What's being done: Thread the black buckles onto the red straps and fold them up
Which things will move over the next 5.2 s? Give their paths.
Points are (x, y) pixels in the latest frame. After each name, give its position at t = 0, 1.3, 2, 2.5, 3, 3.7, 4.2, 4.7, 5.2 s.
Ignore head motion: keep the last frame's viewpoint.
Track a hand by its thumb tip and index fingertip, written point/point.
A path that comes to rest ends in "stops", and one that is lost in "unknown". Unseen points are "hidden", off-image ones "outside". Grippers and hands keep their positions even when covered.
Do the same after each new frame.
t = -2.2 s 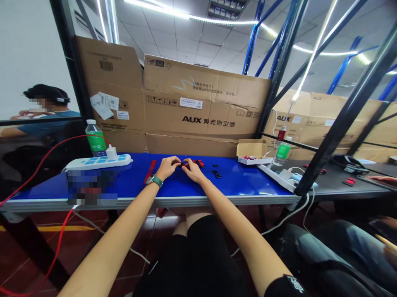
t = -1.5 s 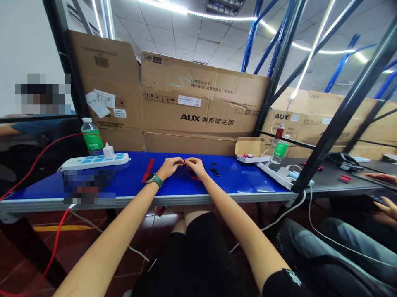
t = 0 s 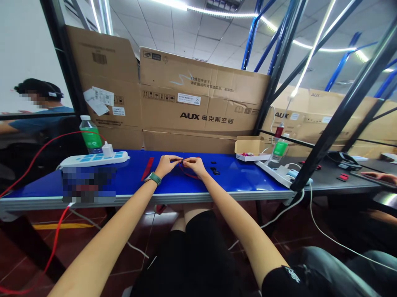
red strap: (186, 172) (179, 161) (186, 170) (187, 173) (185, 173) (157, 171) (155, 170) (184, 165) (186, 167)
black buckle: (181, 161) (173, 155) (173, 166) hidden hidden hidden hidden hidden hidden
black buckle: (213, 168) (213, 168) hidden hidden (190, 159) (187, 162) (183, 159) (183, 163) (183, 165)
left hand: (181, 161)/(183, 159) (171, 156)/(174, 157) (174, 165)/(175, 165) (186, 173)/(185, 170) (187, 175)/(188, 172) (186, 166)/(187, 169) (182, 161)/(182, 165) (183, 164)/(181, 168) (186, 170)/(186, 166)
right hand: (183, 162)/(184, 162) (181, 164)/(183, 158) (203, 163)/(205, 162) (206, 165)/(203, 161) (191, 161)/(191, 158) (186, 160)/(187, 159) (185, 161)/(185, 158) (182, 168)/(185, 162) (185, 168)/(187, 164)

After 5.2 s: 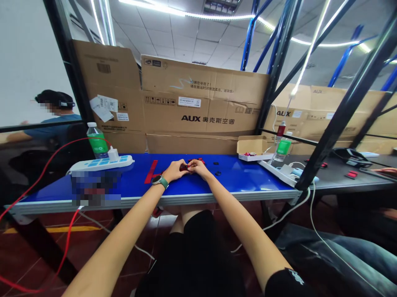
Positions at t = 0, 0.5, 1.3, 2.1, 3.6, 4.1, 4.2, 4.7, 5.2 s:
red strap: (188, 168) (195, 167) (185, 162) (183, 166) (186, 164) (190, 161) (190, 162) (185, 163) (184, 160)
left hand: (188, 172)/(188, 167) (186, 173)/(185, 168) (185, 161)/(183, 163) (185, 162)/(187, 161) (187, 164)/(183, 159) (188, 166)/(187, 164) (188, 165)/(186, 164) (186, 161)/(184, 162) (187, 163)/(185, 160)
right hand: (187, 169)/(189, 166) (205, 159)/(205, 159) (187, 164)/(184, 163) (189, 163)/(188, 165) (186, 161)/(184, 163) (192, 157)/(191, 157) (191, 157)/(190, 156) (185, 161)/(187, 160) (187, 159)/(188, 159)

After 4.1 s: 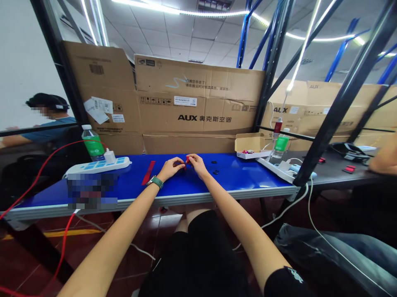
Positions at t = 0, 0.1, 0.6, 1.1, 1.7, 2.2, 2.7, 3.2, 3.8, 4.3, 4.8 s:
right hand: (188, 157)/(188, 157) (188, 157)/(187, 157) (182, 161)/(184, 161) (184, 159)/(184, 160) (183, 162)/(183, 162) (183, 163)/(186, 160) (185, 160)/(190, 160) (182, 164)/(186, 161) (185, 162)/(186, 161) (186, 172)/(182, 161) (191, 165)/(189, 156)

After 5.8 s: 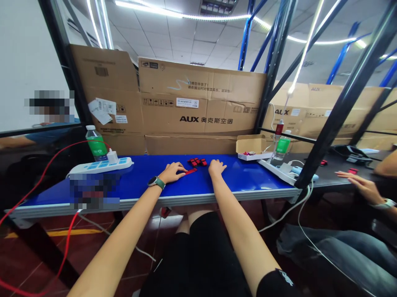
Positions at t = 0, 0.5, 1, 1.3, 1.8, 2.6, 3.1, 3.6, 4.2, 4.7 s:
red strap: (189, 172) (192, 174) (188, 173) (178, 175) (187, 176) (184, 165) (184, 163) (187, 166) (190, 174) (190, 177)
black buckle: (213, 159) (212, 158) (186, 164) (166, 156) (170, 161) (179, 165) (180, 163) (183, 165) (187, 164) (188, 163)
left hand: (185, 173)/(188, 171) (187, 174)/(189, 174) (185, 168)/(188, 163) (171, 160)/(169, 156) (173, 162)/(172, 160) (180, 163)/(180, 168) (181, 162)/(180, 166) (182, 165)/(184, 167) stops
right hand: (215, 165)/(212, 164) (213, 160)/(210, 157) (187, 164)/(189, 160) (187, 175)/(185, 174) (182, 179)/(183, 175) (186, 165)/(187, 167) (187, 164)/(188, 167) (185, 163)/(183, 164) (189, 159)/(193, 156) (189, 160)/(191, 158)

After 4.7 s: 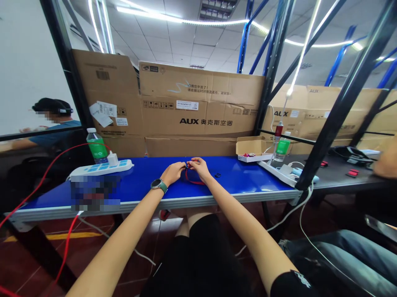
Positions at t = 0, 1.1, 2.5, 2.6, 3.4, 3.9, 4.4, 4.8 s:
red strap: (190, 180) (187, 176) (187, 183) (189, 183) (197, 183) (190, 176) (186, 174) (181, 173)
black buckle: (187, 165) (185, 168) (178, 166) (179, 167) (180, 169) (181, 172) hidden hidden
black buckle: (217, 176) (217, 176) (217, 176) (217, 176) (217, 176) (217, 176) (209, 172) (201, 168)
left hand: (183, 168)/(187, 170) (183, 168)/(185, 170) (182, 166)/(183, 166) (183, 166)/(183, 167) (181, 170)/(183, 169) (183, 175)/(185, 173) (184, 171)/(183, 174) (187, 176)/(187, 175)
right hand: (188, 162)/(191, 160) (188, 167)/(186, 166) (187, 162)/(188, 162) (186, 163)/(188, 163) (183, 174)/(183, 168) (195, 168)/(193, 168) (204, 168)/(204, 164) (206, 172)/(206, 167)

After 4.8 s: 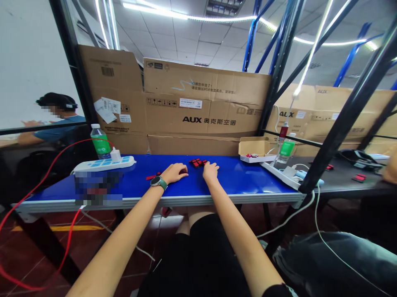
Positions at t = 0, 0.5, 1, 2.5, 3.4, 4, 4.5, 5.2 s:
red strap: (183, 171) (181, 171) (185, 168) (192, 170) (186, 163) (187, 164) (186, 172) (186, 165)
black buckle: (203, 167) (192, 161) (187, 165) (182, 170) hidden hidden hidden hidden
left hand: (188, 175)/(188, 173) (184, 171)/(185, 170) (184, 168)/(185, 164) (187, 174)/(185, 167) (185, 162)/(184, 163) (187, 164)/(187, 164) (183, 165)/(183, 166) (186, 164)/(184, 160)
right hand: (208, 171)/(208, 166) (193, 160)/(195, 159) (187, 167)/(190, 163) (200, 162)/(200, 162) (189, 165)/(184, 164) (190, 166)/(189, 169) (187, 167)/(186, 170) (187, 165)/(188, 160)

